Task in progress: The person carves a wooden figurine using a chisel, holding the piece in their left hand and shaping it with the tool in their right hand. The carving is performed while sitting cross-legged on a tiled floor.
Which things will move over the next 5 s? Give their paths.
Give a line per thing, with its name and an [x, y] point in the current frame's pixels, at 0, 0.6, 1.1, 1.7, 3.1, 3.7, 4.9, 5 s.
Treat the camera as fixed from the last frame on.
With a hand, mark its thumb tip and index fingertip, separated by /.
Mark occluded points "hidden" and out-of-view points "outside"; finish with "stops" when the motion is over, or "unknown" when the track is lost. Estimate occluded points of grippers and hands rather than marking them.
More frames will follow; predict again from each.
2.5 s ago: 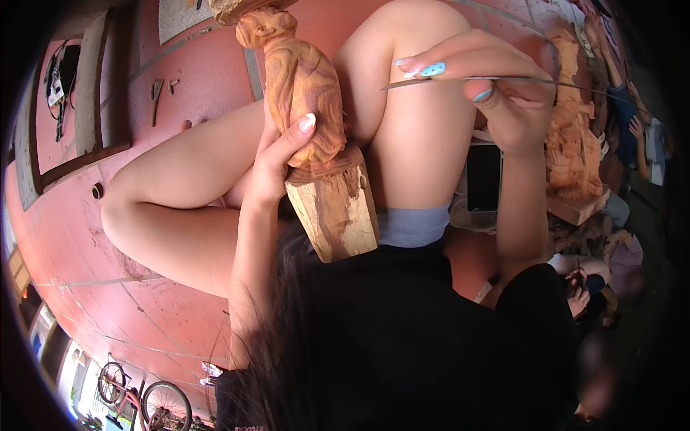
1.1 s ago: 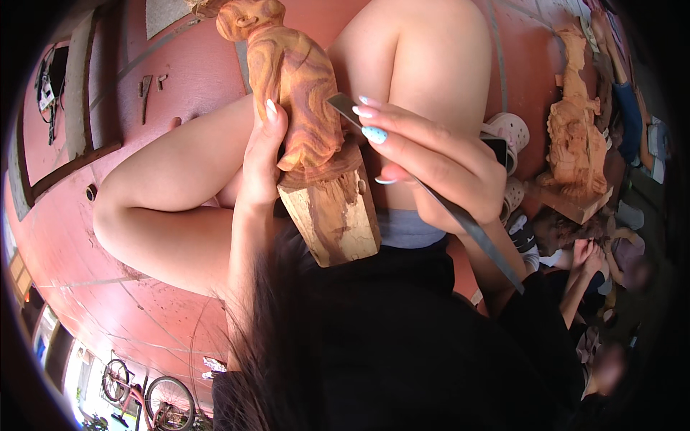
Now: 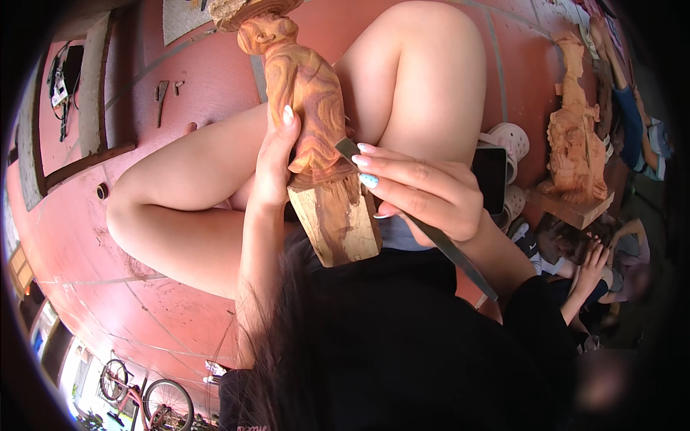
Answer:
carved wooden figurine with dark grain: [310, 113] [313, 113] [315, 109] [332, 125] [328, 127] [338, 123] [189, 166] [188, 167]
long flat metal chisel: [420, 222] [424, 222] [445, 206] [461, 232] [468, 224] [484, 205] [573, 118] [445, 155]
left hand: [284, 107]/[313, 96] [293, 113]/[317, 94] [301, 103]/[302, 81] [291, 119]/[311, 97] [340, 153]/[313, 93] [351, 151]/[325, 91] [246, 191]/[170, 143] [227, 191]/[183, 143]
right hand: [380, 193]/[373, 174] [383, 197]/[375, 177] [393, 177]/[379, 163] [418, 206]/[402, 195] [403, 199]/[387, 192] [404, 190]/[388, 190] [553, 115]/[482, 78] [480, 141]/[399, 131]

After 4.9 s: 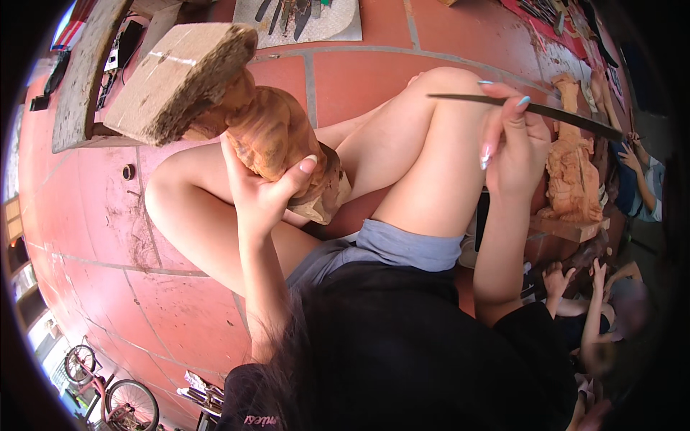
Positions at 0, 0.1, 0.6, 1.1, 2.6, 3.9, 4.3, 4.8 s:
carved wooden figurine with dark grain: [264, 131] [259, 136] [241, 133] [247, 129] [244, 128] [249, 122] stops
long flat metal chisel: [530, 107] [459, 127] [373, 137] [354, 129] [347, 91] [361, 91] [366, 149] [369, 133]
left hand: [309, 160]/[249, 112] [291, 159]/[254, 119] [231, 152]/[260, 121] [251, 140]/[248, 115] [246, 131]/[254, 117] [256, 125]/[246, 113] [259, 125]/[251, 114] [256, 123]/[246, 110]
right hand: [516, 104]/[478, 94] [478, 113]/[432, 119] [309, 146]/[309, 135] [305, 143]/[307, 143] [290, 126]/[294, 135] [288, 120]/[299, 129] [299, 134]/[309, 140] [301, 138]/[313, 140]

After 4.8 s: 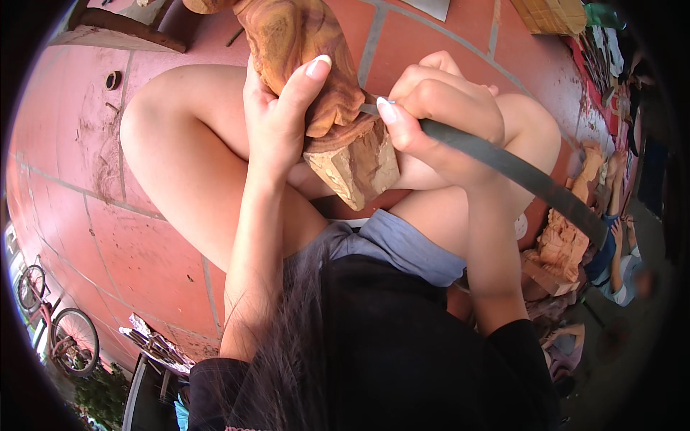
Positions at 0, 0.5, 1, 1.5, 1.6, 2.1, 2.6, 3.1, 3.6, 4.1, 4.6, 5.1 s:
long flat metal chisel: [487, 154] [486, 158] [473, 162] [471, 157] [464, 156] [464, 173] [456, 181] [451, 188] [450, 194] [452, 185] [454, 180] [461, 189]
left hand: [320, 57]/[298, 33] [322, 58]/[302, 32] [319, 57]/[300, 34] [312, 58]/[295, 36] [310, 59]/[296, 37] [300, 60]/[296, 42] [300, 58]/[296, 41] [304, 57]/[296, 38] [312, 56]/[296, 35] stops
right hand: [384, 109]/[404, 121] [383, 119]/[398, 126] [376, 123]/[400, 131] [388, 123]/[398, 136] [379, 118]/[390, 134] [371, 128]/[391, 150] [372, 132]/[388, 150] [371, 133]/[392, 154] [368, 138]/[393, 159] [369, 132]/[391, 151] stops

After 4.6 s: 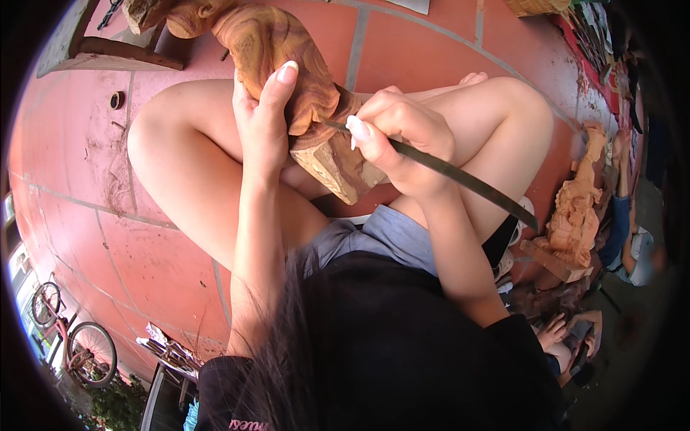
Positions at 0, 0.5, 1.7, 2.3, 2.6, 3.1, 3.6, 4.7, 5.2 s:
long flat metal chisel: [434, 164] [442, 172] [466, 141] [460, 141] [441, 159] [432, 177] [431, 178] [429, 180] [421, 178]
left hand: [289, 66]/[279, 48] [291, 64]/[278, 45] [306, 57]/[283, 34] [304, 56]/[279, 29] [304, 56]/[280, 32] [299, 60]/[278, 35] stops
right hand: [349, 125]/[369, 142] [348, 128]/[370, 143] [357, 98]/[377, 108] [353, 91]/[378, 110] [352, 103]/[372, 122] [349, 108]/[370, 128] [345, 104]/[367, 125] [340, 121]/[362, 141] [337, 118]/[356, 134]

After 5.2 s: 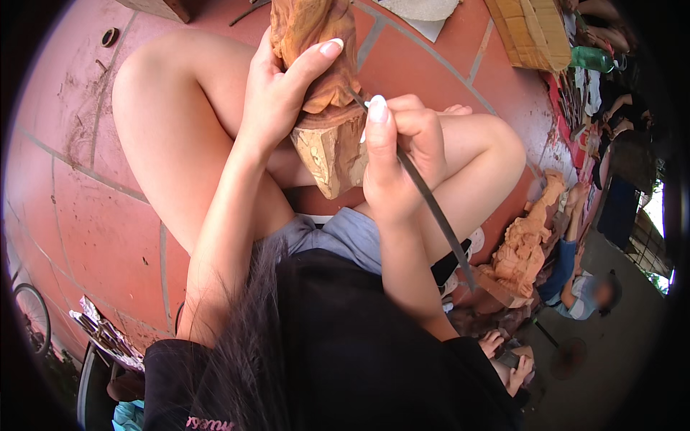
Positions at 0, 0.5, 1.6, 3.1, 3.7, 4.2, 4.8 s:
carved wooden figurine with dark grain: [315, 34] [312, 34] [308, 34] [288, 35] [295, 33] stops
long flat metal chisel: [420, 183] [421, 196] [417, 188] [410, 222] [414, 212] [425, 210] [459, 177]
left hand: [335, 44]/[319, 20] [331, 40]/[317, 20] [325, 43]/[313, 23] [280, 39]/[305, 40] [298, 43]/[299, 28] [304, 41]/[301, 29] [294, 34]/[304, 34]
right hand: [358, 112]/[370, 131] [356, 124]/[370, 147] [349, 126]/[368, 117] [339, 155]/[357, 142] [348, 149]/[363, 138] [344, 147]/[362, 136] [371, 140]/[381, 122]

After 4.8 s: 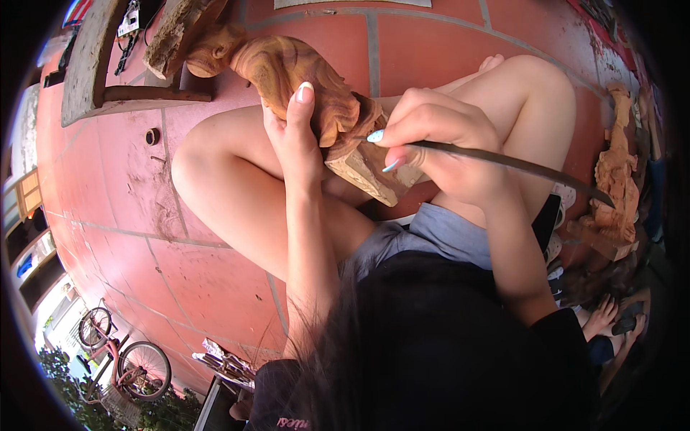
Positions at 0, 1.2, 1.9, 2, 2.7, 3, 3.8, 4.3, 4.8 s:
carved wooden figurine with dark grain: [296, 79] [292, 79] [290, 78] [293, 82] [282, 115] [283, 115] [281, 107] [287, 104] [290, 93]
long flat metal chisel: [487, 156] [466, 187] [459, 189] [438, 204] [451, 197] [434, 205] [434, 200] [442, 217] [436, 206]
left hand: [289, 87]/[306, 74] [311, 82]/[291, 66] [308, 83]/[292, 67] [308, 85]/[292, 69] [311, 154]/[311, 81] [308, 151]/[311, 79] [306, 145]/[311, 82] [316, 133]/[315, 77] [318, 116]/[316, 78]
right hand: [385, 157]/[388, 135] [364, 159]/[371, 136] [374, 169]/[375, 144] [373, 176]/[370, 153] [377, 162]/[379, 133] [373, 178]/[379, 157] [369, 162]/[374, 145] [376, 171]/[383, 156] [379, 158]/[371, 141]

